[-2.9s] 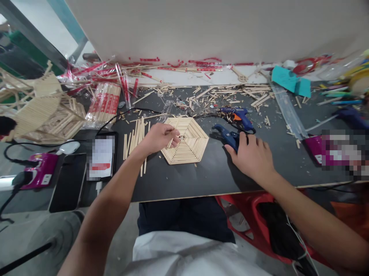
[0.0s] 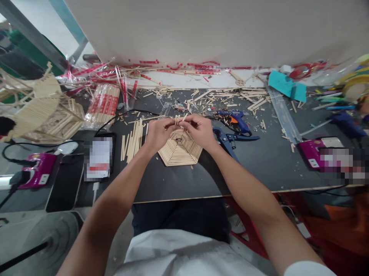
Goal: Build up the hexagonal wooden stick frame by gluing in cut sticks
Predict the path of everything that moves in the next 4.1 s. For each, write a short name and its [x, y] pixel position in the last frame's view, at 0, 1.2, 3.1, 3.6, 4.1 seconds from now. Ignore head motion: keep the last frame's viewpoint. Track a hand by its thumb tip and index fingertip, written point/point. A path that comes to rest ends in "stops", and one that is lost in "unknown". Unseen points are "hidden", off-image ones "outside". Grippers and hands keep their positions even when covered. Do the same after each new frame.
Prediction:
small bunch of short cut wooden sticks: [178, 122] [178, 122] [177, 113] hidden hidden
left hand: [178, 125]/[178, 130] [178, 129]/[174, 126] [177, 124]/[174, 125] [125, 144]/[119, 145] [139, 143]/[137, 144]
right hand: [180, 121]/[180, 125] [174, 127]/[181, 129] [194, 118]/[195, 118] [195, 127]/[193, 130] [193, 129]/[191, 131]

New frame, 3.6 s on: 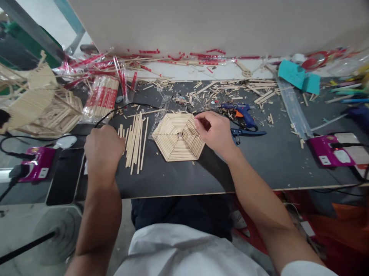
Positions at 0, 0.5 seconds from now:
left hand: [123, 138]/[118, 139] [138, 138]/[136, 138]

